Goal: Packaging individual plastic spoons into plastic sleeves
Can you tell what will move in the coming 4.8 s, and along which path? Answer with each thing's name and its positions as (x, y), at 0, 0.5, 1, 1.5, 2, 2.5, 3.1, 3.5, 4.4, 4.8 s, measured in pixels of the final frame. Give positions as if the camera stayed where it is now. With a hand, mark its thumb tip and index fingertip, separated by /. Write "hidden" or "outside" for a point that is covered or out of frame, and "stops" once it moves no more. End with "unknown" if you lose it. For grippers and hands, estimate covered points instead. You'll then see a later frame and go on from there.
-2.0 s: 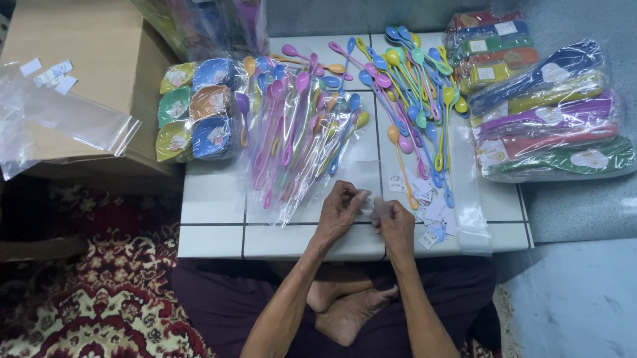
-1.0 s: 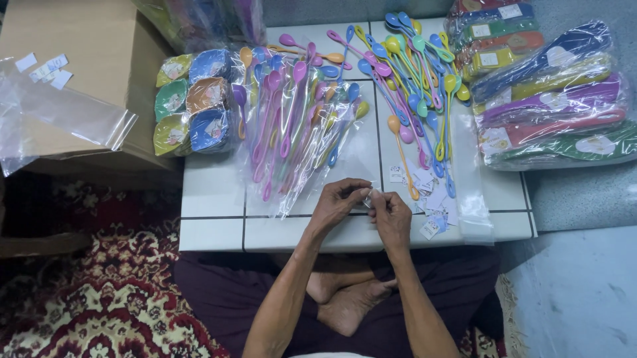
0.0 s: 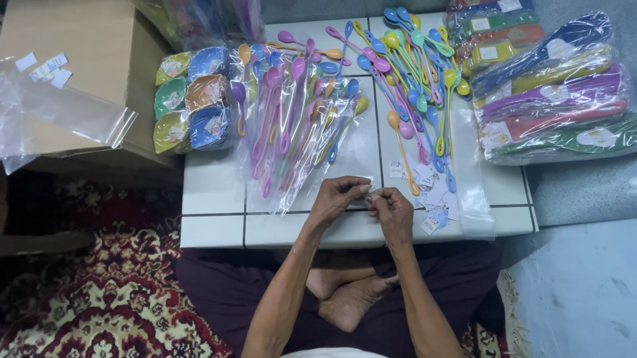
orange long plastic spoon: (404, 153) (404, 153) (404, 153) (404, 153) (404, 153) (404, 153) (404, 153) (400, 143) (381, 236) (376, 233)
clear plastic sleeve: (368, 174) (369, 173) (369, 168) (368, 164) (367, 160) (365, 161) (365, 162) (364, 159) stops
left hand: (370, 187)/(368, 179) (371, 185)/(373, 177) (365, 183)/(366, 165) (374, 191)/(371, 172) (368, 190)/(370, 174) (362, 191)/(368, 174) (360, 186)/(370, 174) (358, 181)/(364, 172) stops
right hand: (374, 194)/(374, 195) (377, 192)/(377, 186) (381, 186)/(380, 182) (378, 189)/(376, 183) (376, 188)/(372, 179) (373, 187)/(368, 178) (369, 190)/(365, 183) (398, 153)/(401, 144) (379, 226)/(371, 217) (374, 225)/(370, 213)

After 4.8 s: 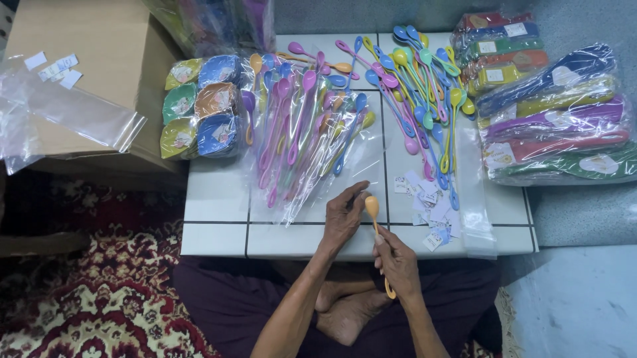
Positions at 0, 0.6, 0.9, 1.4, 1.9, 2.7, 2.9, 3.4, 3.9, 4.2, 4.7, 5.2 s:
orange long plastic spoon: (380, 247) (383, 243) (381, 237) (379, 233) (378, 226) (373, 209) (370, 204) (365, 196) (363, 184) (362, 181) (356, 174) (355, 173)
clear plastic sleeve: (369, 171) (369, 171) (369, 171) (368, 170) (368, 172) (366, 173) (362, 174) (361, 173) (361, 175) (360, 176) (355, 172) (355, 173)
left hand: (364, 195)/(367, 183) (366, 196)/(370, 182) (368, 196)/(371, 183) (362, 197)/(354, 170) (367, 197)/(362, 175) stops
right hand: (378, 239)/(374, 226) (381, 233)/(378, 223) (376, 223)/(378, 203) (372, 217)/(374, 202) (375, 219)/(374, 208) (372, 219)/(371, 208) (375, 219)/(371, 215) (369, 227)/(367, 216) (372, 223)/(370, 217) (372, 224)/(369, 215) (378, 217)/(378, 212) (382, 219)/(383, 217)

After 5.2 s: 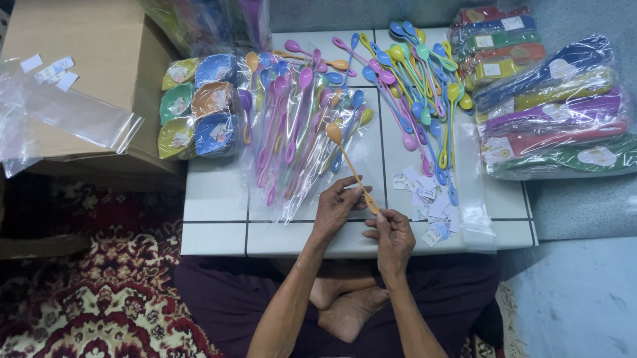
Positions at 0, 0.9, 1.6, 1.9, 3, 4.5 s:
orange long plastic spoon: (353, 170) (357, 174) (357, 179) (362, 184) (361, 183) (357, 167)
clear plastic sleeve: (353, 170) (357, 174) (357, 179) (362, 184) (361, 183) (357, 167)
left hand: (361, 188)/(362, 176) (368, 194)/(370, 185) (365, 186)/(367, 173) (363, 184)/(368, 172) (364, 180)/(365, 164) (354, 181)/(347, 150)
right hand: (381, 215)/(382, 213) (381, 214)/(386, 210) (392, 214)/(396, 213) (395, 217)/(403, 216) (398, 218)/(403, 212) (363, 209)/(366, 192)

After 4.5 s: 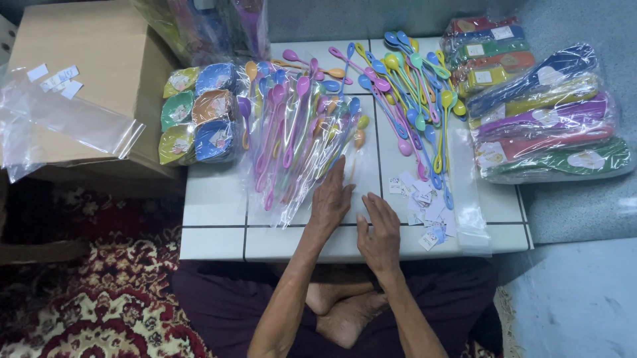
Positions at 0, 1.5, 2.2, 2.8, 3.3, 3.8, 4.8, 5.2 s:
orange long plastic spoon: (352, 171) (336, 162) stops
clear plastic sleeve: (352, 171) (336, 162) stops
small bunch of pink, orange and blue spoons: (317, 70) (317, 70) (328, 79) (350, 76) (370, 100) stops
left hand: (352, 187)/(344, 156) (365, 186)/(371, 173) (374, 208)/(387, 194) (372, 193)/(376, 180) (355, 178)/(347, 154) (347, 171)/(350, 159) (342, 168)/(339, 153) (364, 183)/(365, 168)
right hand: (360, 214)/(363, 197) (432, 169)/(435, 160) (337, 96)/(326, 72) (378, 79)/(372, 71) (420, 134)/(417, 121) (404, 101)/(405, 94) (444, 174)/(448, 166) (479, 210)/(483, 210)

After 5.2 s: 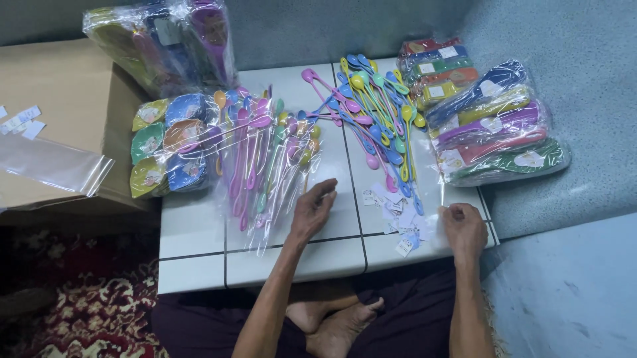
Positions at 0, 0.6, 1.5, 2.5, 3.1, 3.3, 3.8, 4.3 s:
clear plastic sleeve: (441, 189) (427, 190) (332, 190) (334, 194) (335, 193) stops
left hand: (336, 194)/(336, 179) (343, 202)/(342, 187) (324, 193)/(309, 171) (330, 193)/(325, 178) (339, 202)/(320, 176) (338, 201)/(325, 175) (343, 206)/(345, 198) (345, 211)/(346, 200)
right hand: (446, 210)/(450, 209) (441, 202)/(441, 197) (345, 217)/(342, 228) (352, 221)/(348, 229) (350, 209)/(344, 220) stops

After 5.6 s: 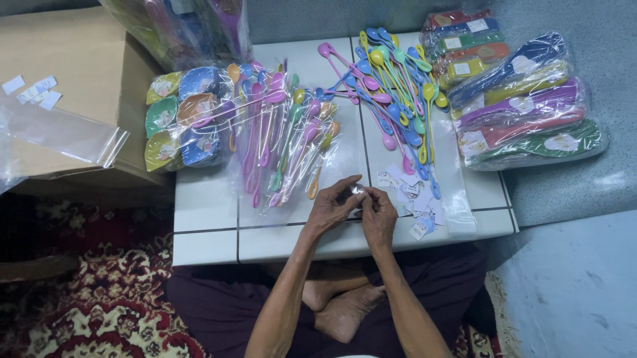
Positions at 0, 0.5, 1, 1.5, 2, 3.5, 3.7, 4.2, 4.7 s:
pink long plastic spoon: hidden hidden hidden (392, 144) (407, 178) (370, 224) (372, 222) (372, 221) (370, 214)
left hand: (365, 197)/(363, 177) (354, 197)/(359, 170) (346, 185)/(353, 173) (345, 182)/(349, 170) (345, 182)/(349, 171) (352, 191)/(355, 173) (349, 189)/(355, 172) (345, 181)/(337, 160) (347, 175)/(344, 167)
right hand: (366, 193)/(364, 190) (359, 192)/(358, 189) (382, 163)/(380, 149) (382, 161)/(378, 149) (439, 169)/(449, 163) (356, 191)/(357, 181) (359, 194)/(359, 183) (361, 199)/(360, 183) (362, 199)/(359, 186)

